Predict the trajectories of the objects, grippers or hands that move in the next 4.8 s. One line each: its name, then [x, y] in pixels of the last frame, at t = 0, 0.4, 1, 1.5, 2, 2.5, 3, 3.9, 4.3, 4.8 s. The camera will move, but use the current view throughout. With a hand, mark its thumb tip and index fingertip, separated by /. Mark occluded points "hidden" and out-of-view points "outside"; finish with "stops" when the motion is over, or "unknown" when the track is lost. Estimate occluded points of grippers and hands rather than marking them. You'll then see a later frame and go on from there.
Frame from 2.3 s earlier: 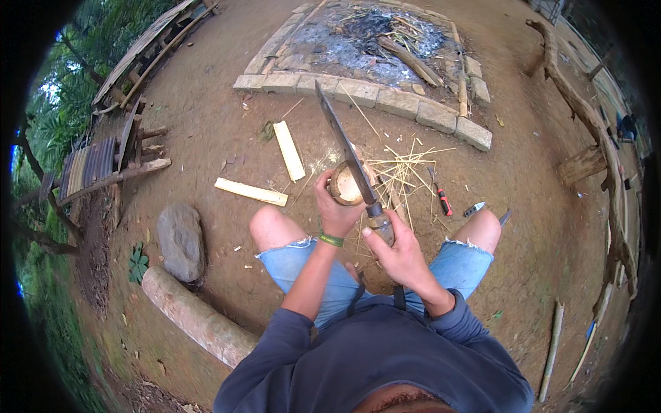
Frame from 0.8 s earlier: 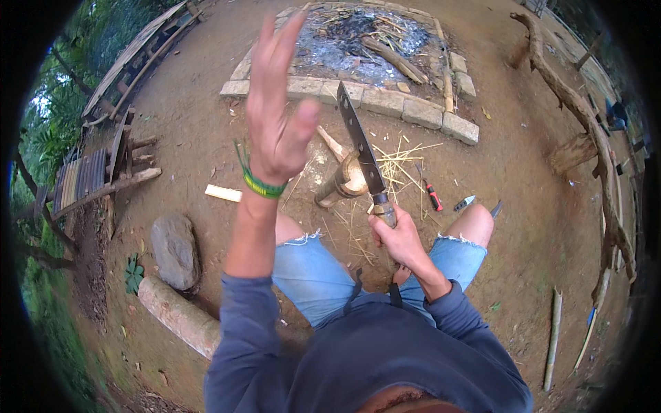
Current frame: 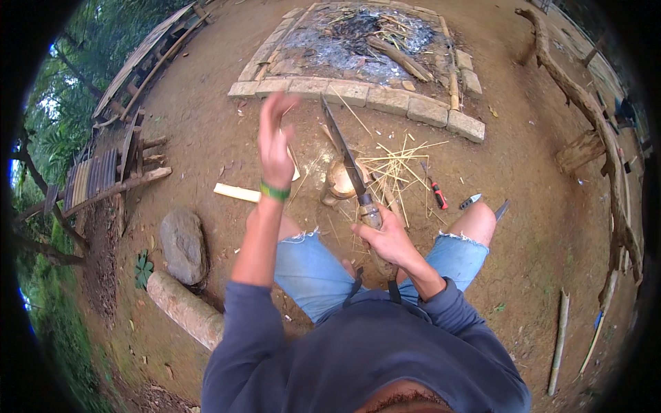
machete with wooden handle: [357, 184] [346, 164] [354, 157] [343, 150] [332, 154] [303, 152] [311, 145] [315, 114] [370, 121] [349, 139]
dark bamboo tube: [342, 182] [335, 175] [340, 166] [334, 162] [322, 167] [303, 154] [310, 148] [300, 148] [328, 138] [310, 133]
left hand: [309, 128]/[299, 90] [354, 189]/[328, 158] [359, 182]/[338, 153] [353, 178]/[330, 150] [340, 176]/[316, 155] [328, 173]/[309, 151] [330, 165]/[308, 145] [321, 156]/[308, 136] [347, 144]/[333, 122] [316, 130]/[308, 117]
right hand: [354, 225]/[360, 213] [349, 215]/[355, 198] [359, 211]/[363, 191] [357, 204]/[359, 185] [347, 191]/[348, 179] [315, 199]/[323, 175] [319, 195]/[330, 167] [323, 135]/[330, 127] [370, 146]/[372, 132] [358, 180]/[367, 152]

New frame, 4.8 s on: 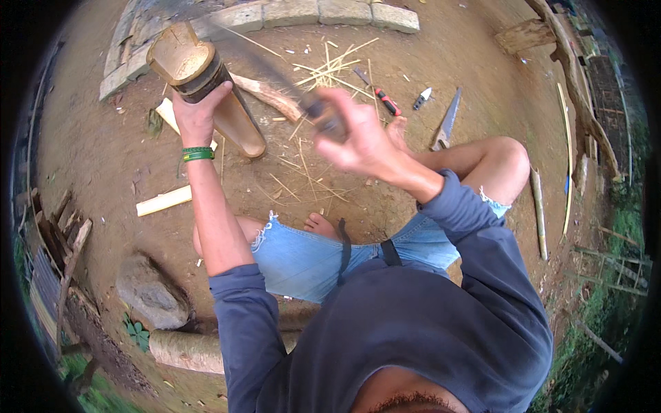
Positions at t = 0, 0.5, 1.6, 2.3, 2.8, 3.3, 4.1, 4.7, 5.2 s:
machete with wooden handle: [284, 83] [420, 80] [409, 93] stops
dark bamboo tube: [217, 93] [186, 149] [291, 87] [263, 141] [249, 146] [252, 148] [254, 145] [253, 145] [244, 143]
hand saw with wooden handle: [447, 124] [447, 124] [447, 124] [448, 128] [403, 64] [338, 124] [326, 112] [326, 115] [316, 113]
left hand: [224, 83]/[205, 71] [160, 169]/[142, 132] [332, 80]/[315, 42] [298, 123]/[283, 96] [280, 124]/[262, 97] [285, 118]/[267, 110] [293, 113]/[273, 105] [283, 114]/[267, 99] [279, 113]/[260, 104]
right hand: [317, 135]/[317, 91] [408, 98]/[423, 94] [403, 65]/[395, 64] [432, 149]/[443, 150] [409, 84]/[407, 91] [366, 145]/[367, 147] [351, 138]/[359, 144] [347, 138]/[357, 136] [332, 133]/[339, 135]

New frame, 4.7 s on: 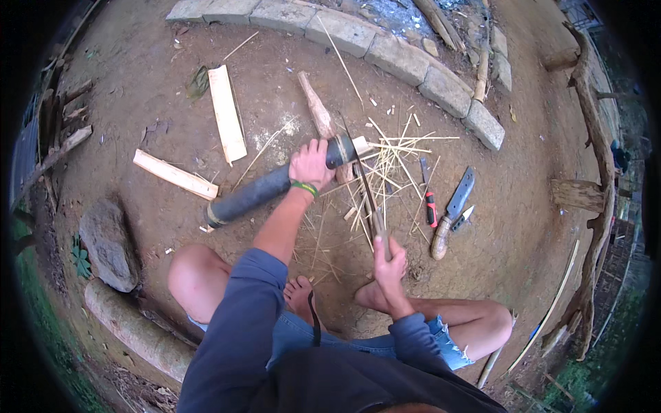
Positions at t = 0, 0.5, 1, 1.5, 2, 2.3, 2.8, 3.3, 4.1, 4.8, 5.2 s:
dark bamboo tube: [281, 181] [273, 173] [272, 170] [274, 172] [280, 179] stops
hand saw with wooden handle: [369, 196] [361, 192] [362, 159] [358, 189] [395, 192] [377, 206] [371, 193] [373, 202] [370, 187] [369, 188] [378, 188]
left hand: [328, 167]/[321, 142] [323, 163]/[310, 141] [322, 159]/[308, 138] [324, 160]/[310, 137] [330, 169]/[320, 144] [331, 171]/[321, 146] [331, 171]/[320, 147] [335, 176]/[325, 150] [330, 175]/[323, 147] stops
right hand: [376, 236]/[385, 234] [365, 225]/[370, 227] [378, 181]/[381, 196] [369, 218]/[368, 222] [415, 269]/[411, 277] [401, 254]/[400, 260] [384, 245]/[389, 246] [386, 244]/[393, 245] [389, 233]/[390, 239] [378, 238]/[380, 247] [384, 237]/[382, 249]

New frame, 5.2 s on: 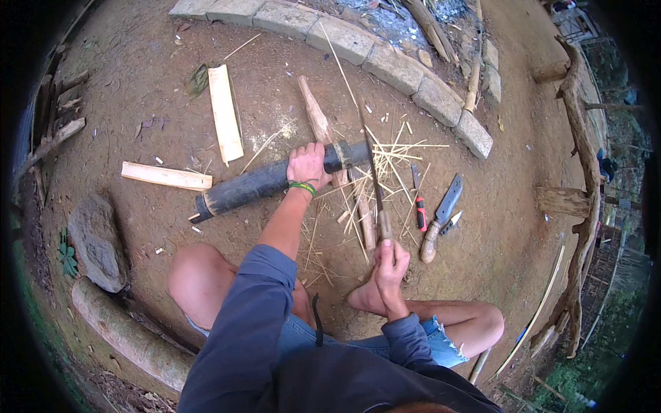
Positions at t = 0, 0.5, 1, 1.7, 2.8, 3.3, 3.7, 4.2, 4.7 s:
hand saw with wooden handle: [377, 191] [363, 188] [359, 165] [471, 228] [466, 229] stops
left hand: [325, 175]/[318, 148] [325, 173]/[319, 147] [325, 166]/[316, 139] [327, 171]/[318, 143] [336, 180]/[326, 150] [339, 181]/[326, 152] [339, 183]/[324, 154] [328, 186]/[323, 155] [328, 189]/[325, 159]
right hand: [380, 240]/[377, 251] [379, 229]/[378, 244] [384, 210]/[383, 232] [455, 233]/[455, 241] [357, 111]/[358, 103] [359, 165]/[364, 162] [356, 173]/[368, 161] [354, 176]/[370, 166] [357, 179]/[369, 169]

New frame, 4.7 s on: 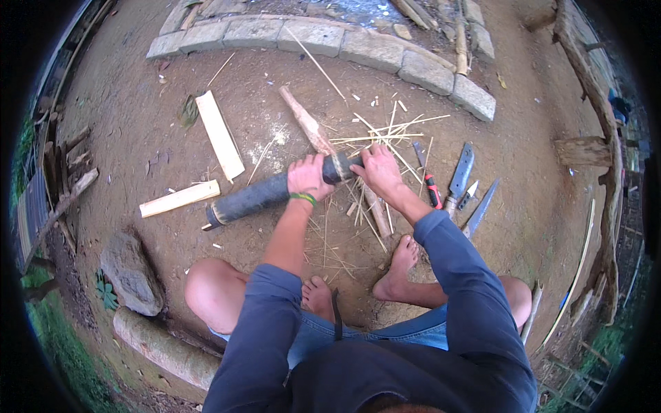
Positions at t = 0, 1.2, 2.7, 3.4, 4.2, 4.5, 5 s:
hand saw with wooden handle: [478, 214] [478, 214] [379, 226] [367, 202] [358, 175] [360, 173] [377, 209]
left hand: [331, 186]/[321, 158] [331, 187]/[322, 159] [330, 178]/[318, 158] [331, 176]/[318, 151] [339, 182]/[324, 156] [329, 168]/[314, 145] [327, 171]/[313, 147]
right hand: [355, 171]/[366, 158] [356, 174]/[370, 162] [400, 281]/[398, 276] [383, 238]/[392, 233] [372, 201]/[377, 210] [382, 219]/[389, 221] [394, 241]/[395, 237]

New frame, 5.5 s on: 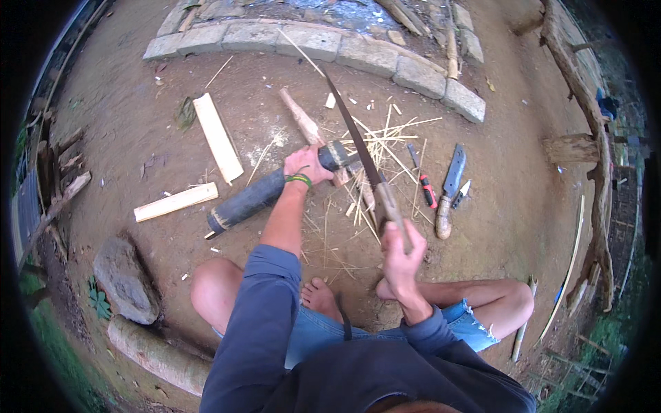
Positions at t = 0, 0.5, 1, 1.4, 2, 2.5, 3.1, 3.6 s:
dark bamboo tube: [277, 186] [279, 177] [279, 173] [275, 184] [272, 185] [273, 171] [273, 178] [276, 186]
hand saw with wooden handle: [370, 170] [488, 202] [483, 221] stops
left hand: [330, 178]/[316, 151] [332, 172]/[312, 143] [327, 167]/[312, 147] [331, 174]/[311, 150] [328, 173]/[309, 144] [331, 155]/[310, 137] [331, 160]/[309, 138] [334, 172]/[313, 145]
right hand: [396, 218]/[394, 220] [465, 205]/[477, 203] [439, 208]/[452, 206] [437, 201]/[448, 200] [453, 217]/[454, 206] [437, 266]/[426, 272] [425, 260]/[408, 263] [420, 266]/[410, 268]

